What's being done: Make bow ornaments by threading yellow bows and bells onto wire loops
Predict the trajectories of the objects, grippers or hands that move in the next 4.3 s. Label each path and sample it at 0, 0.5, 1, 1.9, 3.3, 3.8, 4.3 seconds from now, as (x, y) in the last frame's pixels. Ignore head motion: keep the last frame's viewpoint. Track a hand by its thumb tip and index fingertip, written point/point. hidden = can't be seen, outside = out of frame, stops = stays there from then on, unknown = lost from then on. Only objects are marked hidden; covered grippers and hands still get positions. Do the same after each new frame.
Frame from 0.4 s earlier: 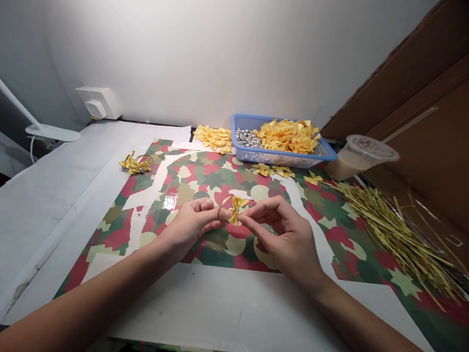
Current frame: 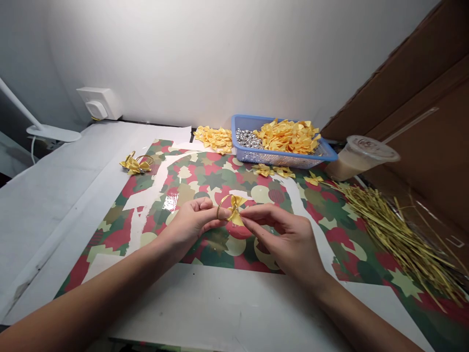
yellow bow ornament with gold wire loop and thread: (235, 210) (227, 202) (217, 195) (231, 205) (236, 209) stops
left hand: (235, 218)/(199, 213) (226, 211)/(193, 207) (219, 202)/(187, 201) (228, 210)/(196, 206) (233, 213)/(196, 209) stops
right hand: (245, 217)/(241, 219) (252, 210)/(245, 212) (251, 205)/(252, 207) (248, 213)/(242, 221) (244, 212)/(242, 218) (241, 212)/(241, 219) (237, 210)/(239, 217)

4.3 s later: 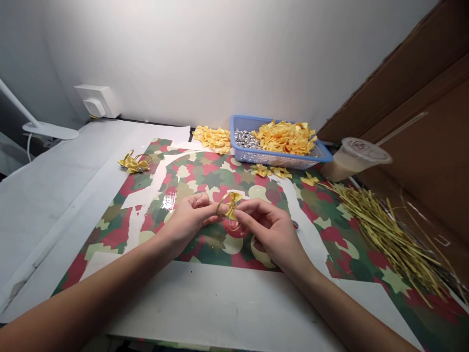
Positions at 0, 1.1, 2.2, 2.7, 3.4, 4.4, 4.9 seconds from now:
yellow bow ornament with gold wire loop and thread: (232, 205) (230, 203) (232, 218) (238, 226) (243, 232) stops
left hand: (231, 213)/(196, 210) (229, 205)/(192, 207) (226, 218)/(205, 226) (237, 225)/(210, 227) (237, 233)/(213, 227) (238, 236)/(212, 229) (235, 233)/(213, 228)
right hand: (235, 209)/(236, 216) (238, 207)/(240, 216) (241, 216)/(233, 218) (243, 213)/(238, 221) (267, 205)/(261, 212) (279, 204)/(275, 213) (282, 202)/(276, 211)

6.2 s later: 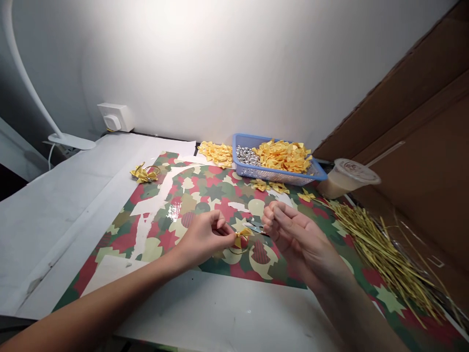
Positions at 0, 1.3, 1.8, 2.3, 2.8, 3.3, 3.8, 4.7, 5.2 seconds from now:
yellow bow ornament with gold wire loop and thread: (242, 238) (242, 235) (238, 229) (235, 224) (234, 231) (235, 225) (238, 222) (241, 220) (233, 219)
left hand: (234, 237)/(215, 229) (240, 233)/(225, 230) (235, 230)/(221, 227) (234, 223)/(217, 220) (238, 228)/(222, 226) (234, 228)/(216, 223) (240, 225)/(227, 220) (240, 226)/(231, 220) (235, 218)/(228, 211)
right hand: (273, 209)/(269, 208) (263, 213)/(266, 213) (245, 223)/(247, 227) (241, 231)/(241, 236) (242, 225)/(239, 230) (238, 233)/(235, 235) (240, 227)/(238, 228) (240, 227)/(251, 234) (238, 228)/(244, 235)

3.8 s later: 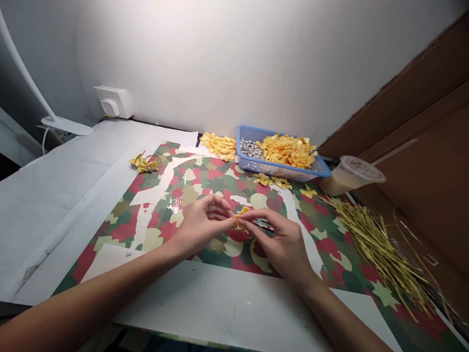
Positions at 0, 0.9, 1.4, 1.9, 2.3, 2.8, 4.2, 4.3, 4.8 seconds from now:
left hand: (242, 218)/(229, 213) (243, 219)/(234, 212) (238, 210)/(231, 204) (246, 218)/(235, 210) (243, 216)/(238, 208) (242, 215)/(239, 213) (239, 208)/(235, 210) (239, 207)/(234, 210) (241, 212)/(237, 214)
right hand: (243, 220)/(240, 220) (243, 219)/(254, 227) (241, 221)/(246, 228) (244, 220)/(249, 227) (245, 215)/(253, 223) (245, 217)/(253, 225) (245, 215)/(257, 218) (247, 213)/(259, 215) (254, 217)/(249, 211)

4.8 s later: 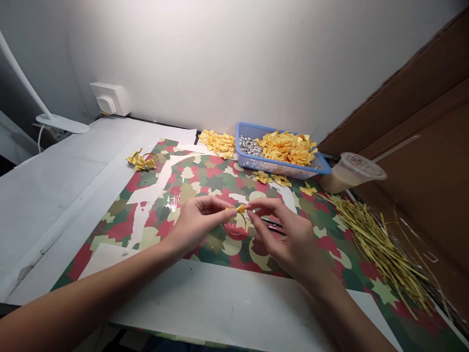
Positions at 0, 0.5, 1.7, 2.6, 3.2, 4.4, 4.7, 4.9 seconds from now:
yellow bow ornament with gold wire loop and thread: (240, 211) (240, 212) (245, 227) (239, 226) (240, 226) (238, 215) stops
left hand: (239, 211)/(235, 212) (242, 212)/(236, 215) (247, 230)/(245, 233) (244, 229)/(227, 225) (242, 229)/(224, 227) (238, 217)/(211, 216) stops
right hand: (252, 216)/(247, 210) (253, 213)/(260, 213) (246, 215)/(254, 217) (256, 226)/(251, 238) (254, 221)/(245, 230) (247, 224)/(247, 228) (252, 221)/(243, 226) (251, 221)/(241, 227)

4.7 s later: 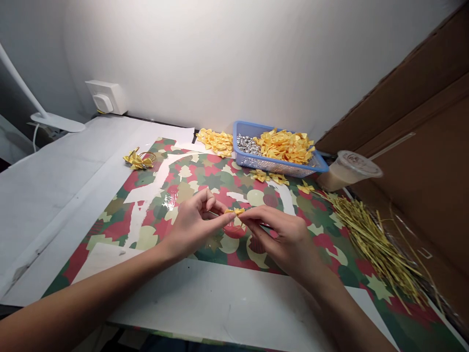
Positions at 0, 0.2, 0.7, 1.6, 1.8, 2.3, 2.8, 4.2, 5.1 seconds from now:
yellow bow ornament with gold wire loop and thread: (235, 212) (237, 212) (236, 213) (244, 223) (243, 223) (243, 222) (242, 226) (244, 230) (246, 224)
left hand: (237, 213)/(206, 213) (237, 213)/(206, 212) (239, 213)/(213, 210) (244, 221)/(225, 214) (244, 221)/(224, 215) (245, 222)/(224, 214) (244, 225)/(224, 217) (245, 232)/(223, 220) (246, 226)/(232, 214)
right hand: (249, 219)/(239, 225) (247, 220)/(237, 226) (245, 224)/(231, 232) (247, 209)/(245, 212) (248, 207)/(247, 209) (246, 208)/(245, 214) (257, 201)/(257, 205) (286, 187)/(289, 189) (289, 185)/(290, 187)

